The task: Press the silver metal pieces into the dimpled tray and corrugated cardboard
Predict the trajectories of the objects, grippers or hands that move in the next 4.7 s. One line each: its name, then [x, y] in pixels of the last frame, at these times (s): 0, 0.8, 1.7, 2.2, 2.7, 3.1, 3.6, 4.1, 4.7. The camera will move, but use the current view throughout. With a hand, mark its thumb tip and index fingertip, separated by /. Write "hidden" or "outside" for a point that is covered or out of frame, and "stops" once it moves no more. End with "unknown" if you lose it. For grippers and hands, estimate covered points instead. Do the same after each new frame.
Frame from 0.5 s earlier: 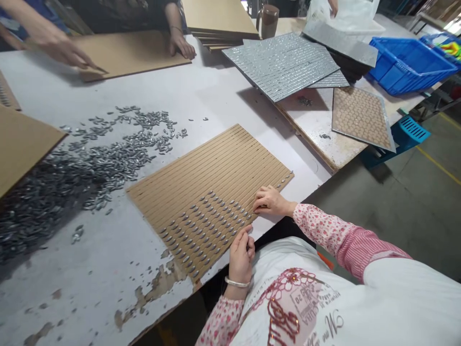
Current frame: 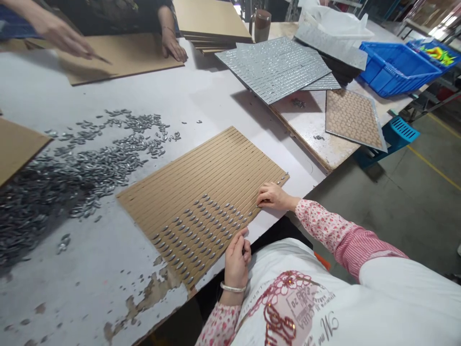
right hand: [258, 206]/[258, 205] [263, 200]/[263, 199] [269, 193]/[269, 192] [266, 196]/[267, 195] [275, 186]/[274, 185] [271, 190]/[272, 189] [271, 190]/[272, 189] [277, 184]/[277, 183] [281, 177]/[280, 176]

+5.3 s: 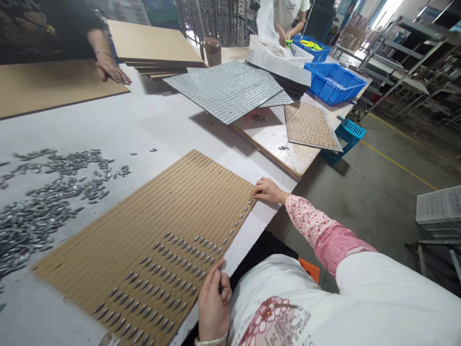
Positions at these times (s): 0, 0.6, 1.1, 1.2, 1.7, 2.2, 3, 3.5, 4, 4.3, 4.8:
handful of silver metal pieces: hidden hidden hidden hidden hidden hidden [217, 304] [220, 309] [220, 306] [222, 283] [221, 296]
left hand: [222, 269]/[223, 261] [222, 269]/[224, 261] [222, 268]/[223, 261] [222, 268]/[223, 261] [222, 269]/[223, 261] [222, 283]/[227, 278] [215, 301]/[215, 294] [216, 291]/[218, 285] [218, 284]/[217, 283] [217, 276]/[215, 273] [219, 279]/[219, 274]
right hand: [253, 197]/[254, 196] [260, 189]/[259, 189] [259, 189]/[259, 189] [259, 187]/[259, 186] [253, 195]/[260, 189] [252, 208]/[254, 210] [216, 303]/[220, 295] [222, 239]/[226, 237] [219, 247]/[223, 244] [214, 275]/[220, 271] [217, 236]/[222, 234]

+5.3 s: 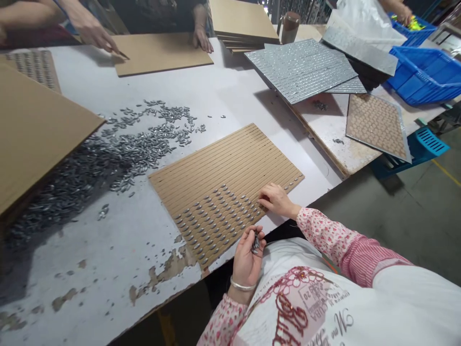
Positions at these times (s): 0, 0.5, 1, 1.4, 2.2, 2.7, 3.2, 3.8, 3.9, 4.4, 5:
handful of silver metal pieces: [256, 243] [252, 244] [251, 246] [252, 248] [251, 242] [249, 246] [250, 240] [249, 245] [251, 243] [252, 243] [246, 243]
left hand: [253, 231]/[254, 228] [251, 230]/[249, 229] [249, 230]/[251, 231] [251, 232]/[250, 229] [247, 227]/[247, 227] [248, 229]/[250, 229] [247, 229]/[247, 228] [247, 230]/[250, 227] [249, 231]/[250, 226] [251, 230]/[252, 227] [244, 227]/[243, 227]
right hand: [257, 202]/[261, 201] [253, 230]/[254, 229] [257, 192]/[257, 194] [256, 197]/[256, 197] [252, 229]/[253, 224] [252, 193]/[256, 193] [252, 223]/[252, 218] [250, 191]/[247, 192] [249, 191]/[248, 192] [248, 190]/[251, 190] [248, 206]/[249, 203]

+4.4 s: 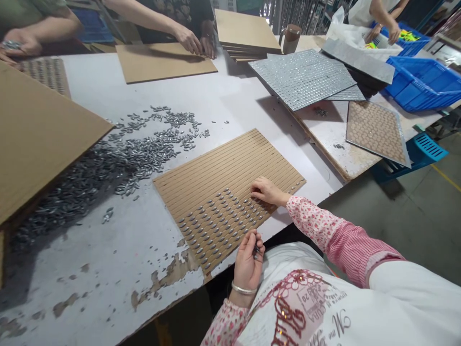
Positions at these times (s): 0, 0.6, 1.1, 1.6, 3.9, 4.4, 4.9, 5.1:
handful of silver metal pieces: [256, 248] [250, 248] [246, 242] [247, 246] hidden hidden hidden hidden
left hand: [255, 235]/[255, 232] [248, 231]/[247, 231] [242, 230]/[242, 227] [246, 235]/[246, 232] unknown
right hand: [251, 195]/[254, 194] [251, 210]/[252, 207] [244, 199]/[243, 200] [242, 196]/[244, 197] [260, 193]/[255, 181] [260, 192]/[254, 181] [266, 193]/[258, 182] [266, 194]/[258, 184]

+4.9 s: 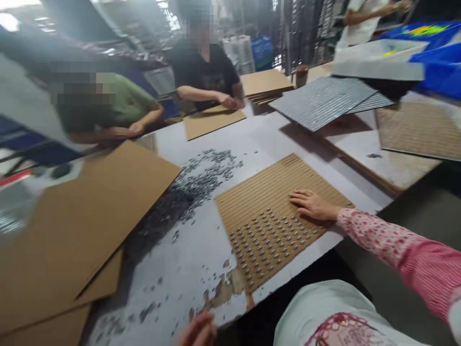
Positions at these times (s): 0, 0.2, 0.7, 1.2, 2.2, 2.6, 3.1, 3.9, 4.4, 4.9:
handful of silver metal pieces: hidden hidden hidden hidden [228, 248] [211, 252] [215, 249] [213, 252] [214, 251] [217, 252]
left hand: [204, 316]/[209, 304] [201, 256]/[196, 243] [206, 195]/[197, 192] unknown
right hand: [298, 211]/[289, 200] [299, 212]/[289, 202] [301, 215]/[290, 204] [302, 214]/[291, 204] [224, 241]/[224, 240] [238, 232]/[238, 233] [235, 233]/[236, 233] [231, 225]/[228, 228] [230, 232]/[235, 230] [217, 236]/[217, 234]

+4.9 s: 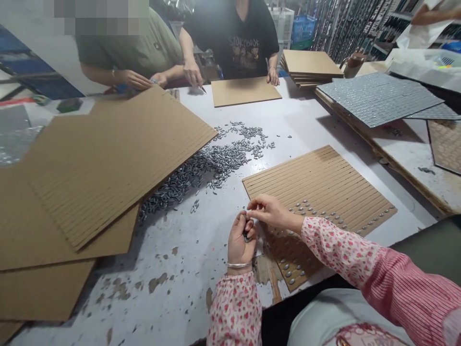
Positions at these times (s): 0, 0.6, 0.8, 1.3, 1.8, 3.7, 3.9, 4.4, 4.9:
handful of silver metal pieces: [246, 231] [239, 228] [241, 227] [245, 228] [245, 225] [243, 215] [243, 218] [227, 219] [221, 220]
left hand: [244, 216]/[244, 214] [239, 220]/[239, 216] [240, 219]/[241, 212] [243, 217]/[243, 215] [240, 217]/[244, 213] [238, 208]/[238, 201] [236, 209]/[238, 203] [227, 209]/[225, 209] [216, 211]/[215, 209]
right hand: [250, 214]/[249, 212] [261, 203]/[259, 204] [262, 207]/[262, 209] [258, 208]/[258, 209] [250, 206]/[250, 208] unknown

